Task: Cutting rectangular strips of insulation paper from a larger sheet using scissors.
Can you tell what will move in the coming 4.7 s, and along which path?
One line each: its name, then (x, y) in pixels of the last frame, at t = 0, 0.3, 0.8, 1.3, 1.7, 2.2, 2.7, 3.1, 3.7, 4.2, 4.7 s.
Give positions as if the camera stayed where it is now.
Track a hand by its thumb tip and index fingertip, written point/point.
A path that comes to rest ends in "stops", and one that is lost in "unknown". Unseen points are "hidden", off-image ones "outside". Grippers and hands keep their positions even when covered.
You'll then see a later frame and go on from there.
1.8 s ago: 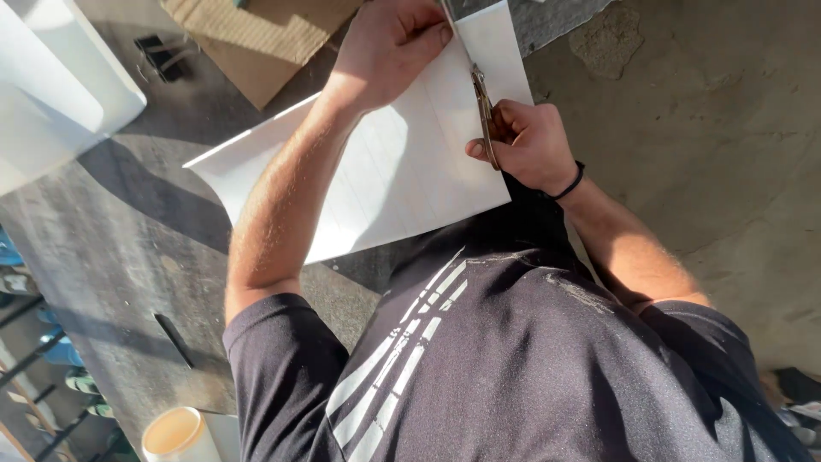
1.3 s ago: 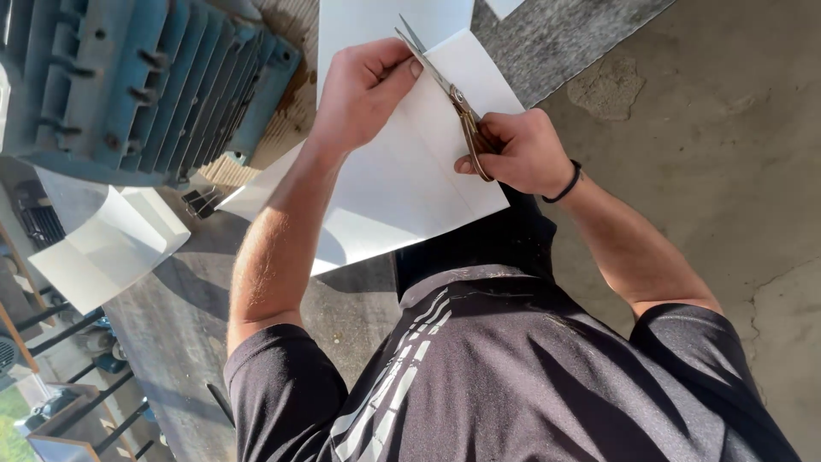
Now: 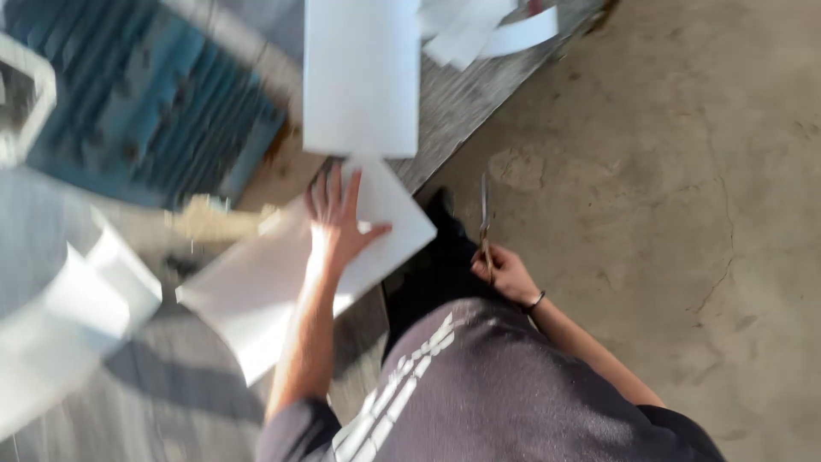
metal scissors with brass handles: (485, 234) (450, 220) (419, 197) (441, 183) (465, 172) (435, 229) (426, 236) (428, 236) (433, 235) stops
lined white insulation paper sheet: (301, 263) (318, 259) (304, 253) (300, 217) (298, 207) (296, 220) (296, 233) (297, 241) (298, 246) stops
left hand: (389, 228)/(357, 173) (409, 246)/(392, 185) (421, 308)/(443, 282) (400, 229)/(403, 236) (409, 218)/(410, 217) (397, 222)/(407, 226) (398, 220)/(416, 227) stops
right hand: (472, 266)/(475, 263) (437, 243)/(437, 248) (408, 236)/(427, 236) (423, 226)/(441, 227) (444, 220)/(449, 203) (434, 271)/(434, 260) (429, 272)/(434, 266) (429, 273)/(435, 266) (433, 275)/(443, 270) stops

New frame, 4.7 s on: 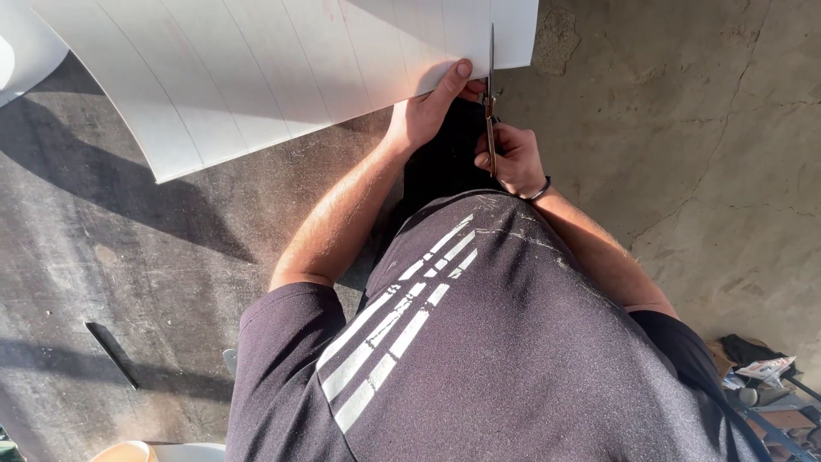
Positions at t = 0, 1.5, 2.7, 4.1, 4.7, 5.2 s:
metal scissors with brass handles: (489, 101) (514, 107) (536, 85) (540, 73) (546, 64) (546, 66)
lined white insulation paper sheet: (295, 64) (337, 58) (368, 43) (373, 43) (379, 50) (364, 40)
white insulation paper strip: hidden (535, 52) (554, 54) (563, 46) (564, 38) (551, 4)
left hand: (463, 67)/(477, 78) (496, 103)/(491, 132) (508, 116)/(500, 153) (514, 122)/(501, 159) (510, 135)/(496, 169) (497, 129)/(492, 161)
right hand: (476, 162)/(482, 154) (482, 143)/(500, 149) (503, 134)/(518, 149) (514, 117)/(525, 141) (516, 106)/(534, 131) (514, 107)/(530, 130)

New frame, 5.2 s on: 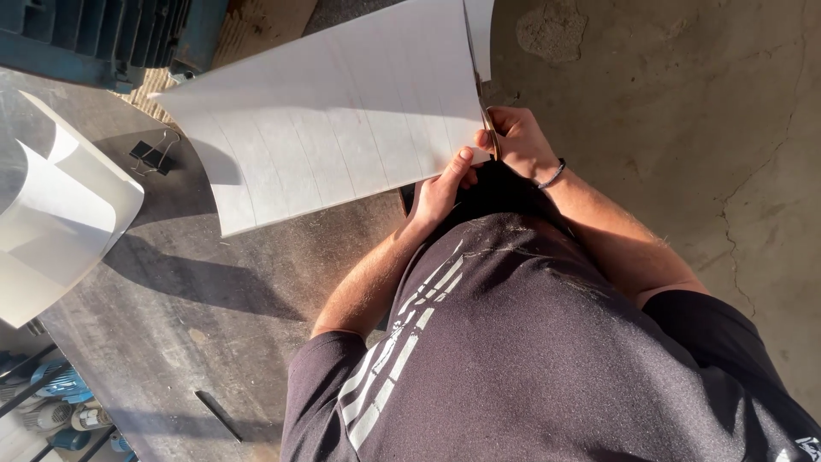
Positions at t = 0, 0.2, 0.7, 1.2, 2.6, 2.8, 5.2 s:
metal scissors with brass handles: (481, 92) (483, 86) (507, 25) outside (552, 0) (516, 21) hidden
lined white insulation paper sheet: (333, 122) (341, 115) (355, 95) (354, 85) (343, 97) (331, 85) (409, 94)
white insulation paper strip: (480, 36) (491, 36) outside outside hidden hidden hidden
left hand: (469, 154)/(478, 182) (470, 141)/(481, 172) (498, 110)/(510, 134) (503, 93)/(513, 125) (475, 139)/(469, 142) (453, 122)/(449, 122) (415, 155)/(491, 99)
right hand: (463, 136)/(490, 149) (476, 139)/(488, 147) (502, 87)/(512, 91) (507, 23)/(520, 47) (493, 71)/(520, 67) (490, 73)/(497, 48) (600, 97)/(582, 104)

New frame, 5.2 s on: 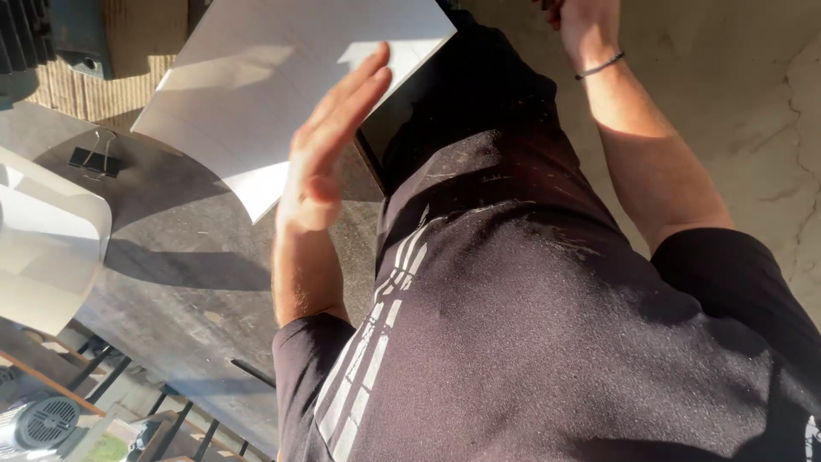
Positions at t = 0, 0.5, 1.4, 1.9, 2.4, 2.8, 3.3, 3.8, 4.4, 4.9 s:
metal scissors with brass handles: hidden outside outside (440, 72) (430, 71) (429, 70) (438, 69) (439, 69) (441, 63) (447, 61)
lined white insulation paper sheet: (289, 83) (289, 83) (273, 93) (243, 95) (252, 106) (259, 115) (266, 120) (264, 119) (277, 121) (277, 110)
left hand: (300, 197)/(387, 80) (207, 191)/(95, 145) (396, 74)/(408, 70) (356, 70)/(372, 40) (368, 60)/(405, 54) (374, 59)/(408, 53) (373, 61)/(407, 50) (364, 62)/(402, 50) (361, 67)/(399, 48) (385, 72)/(423, 66)
right hand: outside outside (444, 33)/(456, 12) (456, 133)/(455, 109) (443, 140)/(447, 116) (442, 139)/(448, 116) (446, 137)/(459, 117) (449, 135)/(467, 123) (451, 132)/(470, 122) (455, 128)/(469, 117)

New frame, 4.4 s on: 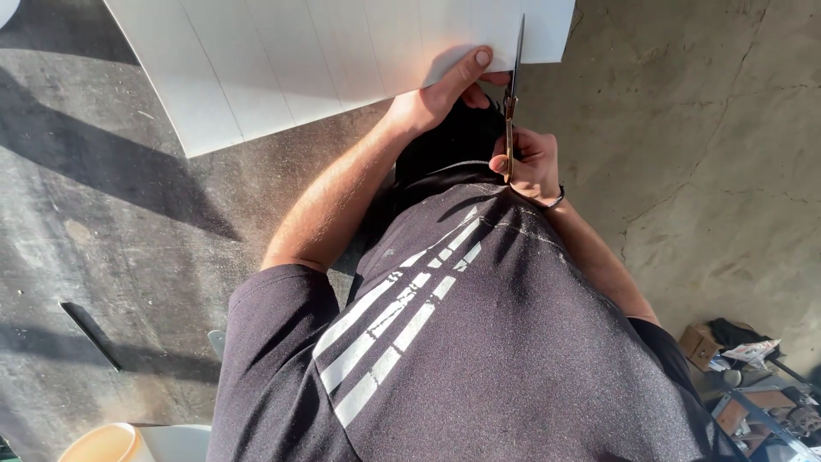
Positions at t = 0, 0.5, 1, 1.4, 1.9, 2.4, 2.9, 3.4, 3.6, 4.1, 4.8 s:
metal scissors with brass handles: (511, 103) (517, 104) (511, 110) (526, 115) (527, 119) (528, 126) (531, 98) (549, 75) (555, 77) stops
lined white insulation paper sheet: (340, 51) (349, 40) (348, 19) (368, 26) (396, 12) (395, 11) (402, 10) (403, 21) (402, 22) (401, 15) (399, 25)
white insulation paper strip: hidden hidden (571, 26) (585, 43) (591, 19) (586, 17) (577, 21) (602, 29) (598, 30) (596, 28) (587, 26)
left hand: (480, 58)/(498, 68) (494, 76)/(502, 95) (494, 78)/(501, 93) (507, 95)/(506, 131) (505, 107)/(491, 145) (499, 107)/(484, 149) (487, 110)/(486, 136) (508, 122)/(495, 154) (505, 123)/(497, 151) (503, 123)/(496, 150) (492, 125)/(486, 151)
right hand: (489, 161)/(499, 162) (497, 159)/(501, 158) (486, 155)/(494, 157) (494, 149)/(502, 153) (495, 143)/(499, 146) (493, 139)/(500, 151) (510, 131)/(507, 146) (528, 104)/(529, 135) (533, 104)/(533, 136) (525, 109)/(528, 139) (514, 121)/(529, 145)

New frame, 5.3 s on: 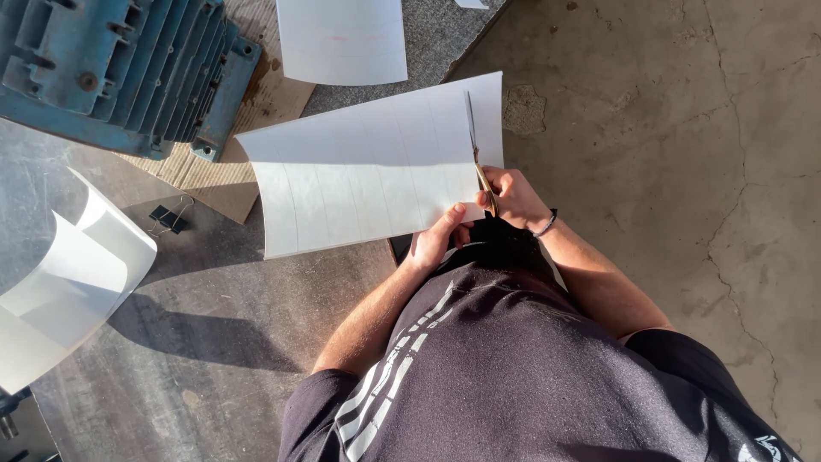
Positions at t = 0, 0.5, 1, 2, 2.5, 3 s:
metal scissors with brass handles: (476, 157) (500, 120) outside (541, 4) (500, 95) (460, 139)
lined white insulation paper sheet: (369, 171) (382, 170) (342, 80) (344, 167) (367, 177) (291, 131)
white insulation paper strip: (488, 122) (518, 108) outside outside stops
left hand: (459, 205)/(474, 224) (486, 211)/(486, 242) (470, 106)/(483, 133) (453, 137)/(460, 165) (481, 184)/(478, 179) (391, 153)/(416, 169)
right hand: (465, 196)/(481, 201) (483, 158)/(499, 175) (463, 35)/(487, 59) (514, 68)/(504, 68) (469, 148)/(479, 151) (459, 186)/(452, 193)

